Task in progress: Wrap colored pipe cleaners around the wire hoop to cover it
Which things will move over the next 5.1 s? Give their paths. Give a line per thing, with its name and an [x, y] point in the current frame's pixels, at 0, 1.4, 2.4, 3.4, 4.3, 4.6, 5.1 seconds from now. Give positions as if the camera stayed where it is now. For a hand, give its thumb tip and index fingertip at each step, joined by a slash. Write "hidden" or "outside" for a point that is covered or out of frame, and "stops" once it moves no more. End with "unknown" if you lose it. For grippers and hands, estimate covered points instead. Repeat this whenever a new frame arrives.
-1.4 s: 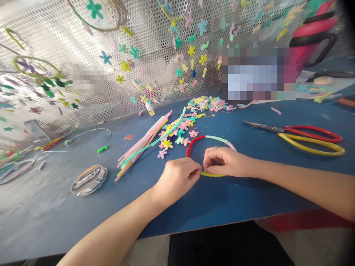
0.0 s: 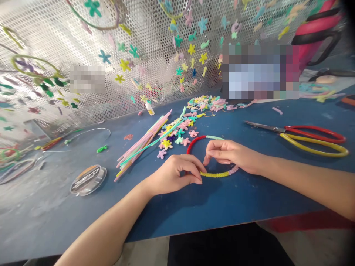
left hand: [202, 180]/[203, 184] [192, 151]/[191, 157] [208, 137]/[207, 140] [211, 164]/[206, 165] [210, 164]/[210, 166] [212, 165]/[212, 167] [207, 159]/[208, 161]
right hand: [209, 154]/[211, 158] [210, 159]/[211, 164] [206, 164]/[205, 166] [209, 158]/[210, 162] [206, 157]/[206, 161] [204, 158]/[204, 162] [211, 144]/[207, 145]

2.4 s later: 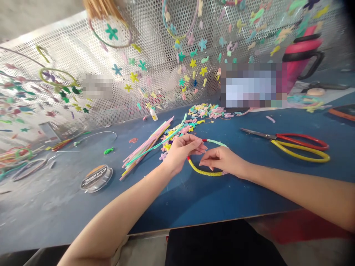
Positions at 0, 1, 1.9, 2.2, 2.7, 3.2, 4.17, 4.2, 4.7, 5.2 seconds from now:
left hand: [203, 141]/[202, 144] [205, 164]/[202, 165] [205, 164]/[205, 166] [206, 165]/[207, 167] [202, 160]/[203, 161] [198, 157]/[199, 158] [196, 156]/[195, 158] stops
right hand: [201, 164]/[201, 166] [204, 159]/[205, 163] [201, 158]/[202, 162] [199, 158]/[199, 162] [205, 146]/[203, 148] [198, 165]/[197, 162] [199, 160]/[201, 163] [199, 160]/[201, 163] [199, 160]/[202, 160] [202, 159]/[198, 158]

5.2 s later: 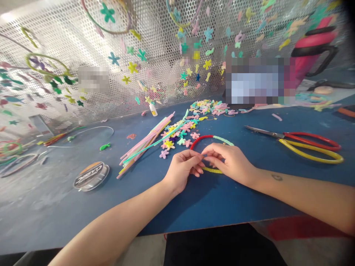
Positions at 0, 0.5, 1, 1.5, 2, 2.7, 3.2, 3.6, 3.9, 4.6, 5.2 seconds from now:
hoop wrapped in colored pipe cleaners: [214, 154] [214, 154] [216, 154] [221, 155] [223, 154] [222, 155] [221, 154] stops
left hand: [204, 156]/[202, 159] [205, 158]/[203, 157] [200, 163]/[206, 163] [206, 166]/[210, 159] [206, 167]/[212, 158] [205, 161]/[208, 160] [203, 161]/[207, 162] [204, 161]/[208, 159] [204, 161]/[208, 163] [202, 162]/[204, 164] [198, 159]/[198, 162]
right hand: [209, 158]/[204, 157] [207, 157]/[210, 159] [207, 155]/[211, 157] [212, 156]/[213, 158] [214, 158]/[216, 161] [215, 159]/[218, 163] [214, 159]/[217, 162] [213, 159]/[216, 162] [214, 160]/[216, 163] [210, 161]/[212, 161] [208, 156]/[212, 158]

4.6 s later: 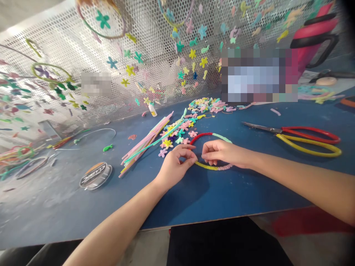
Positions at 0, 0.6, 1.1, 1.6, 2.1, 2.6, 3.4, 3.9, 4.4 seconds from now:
left hand: [195, 159]/[197, 161] [191, 157]/[191, 159] [193, 158]/[193, 161] [195, 157]/[194, 160] [193, 156]/[192, 157] [198, 161]/[199, 163] [197, 159]/[199, 152] [193, 163]/[199, 152] [200, 169]/[198, 160]
right hand: [203, 158]/[205, 158] [201, 153]/[205, 155] [200, 153]/[204, 155] [201, 153]/[201, 150] [200, 154]/[203, 156] [199, 153]/[204, 156] [202, 153]/[206, 156] [203, 158]/[207, 160] [201, 158]/[205, 160]

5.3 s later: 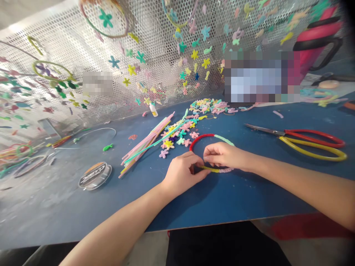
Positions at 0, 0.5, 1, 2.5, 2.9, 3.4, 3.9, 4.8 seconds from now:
left hand: [208, 171]/[204, 168] [209, 169]/[206, 168] [197, 161]/[197, 164] [192, 160]/[191, 163] [193, 158]/[191, 162] [192, 157]/[192, 160] [193, 158]/[193, 161] [197, 164]/[197, 151]
right hand: [204, 160]/[207, 163] [203, 160]/[207, 163] [203, 153]/[206, 161] [202, 154]/[205, 158] [202, 161]/[204, 159] [203, 159]/[206, 161] [205, 152]/[205, 154] [206, 147]/[207, 152]

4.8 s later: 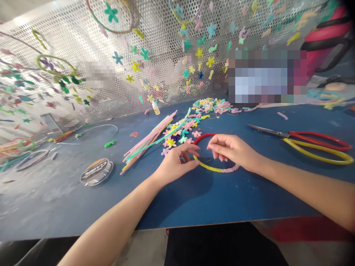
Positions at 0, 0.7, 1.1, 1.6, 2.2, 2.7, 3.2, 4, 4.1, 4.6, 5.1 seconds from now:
left hand: [201, 163]/[201, 150] [202, 164]/[200, 156] [195, 160]/[197, 152] [192, 153]/[196, 144] [191, 161]/[198, 156] [190, 150]/[196, 158] [191, 150]/[196, 153] [200, 159]/[201, 167] [197, 158]/[201, 164] [194, 154]/[198, 156] [192, 154]/[197, 154]
right hand: [210, 146]/[211, 151] [204, 157]/[208, 160] [207, 153]/[208, 156] [215, 147]/[208, 144] [181, 137]/[177, 141] [202, 131]/[207, 134] [199, 149]/[201, 152] [195, 153]/[197, 155] [195, 152]/[195, 154] [196, 161]/[194, 154] [201, 156]/[192, 154]

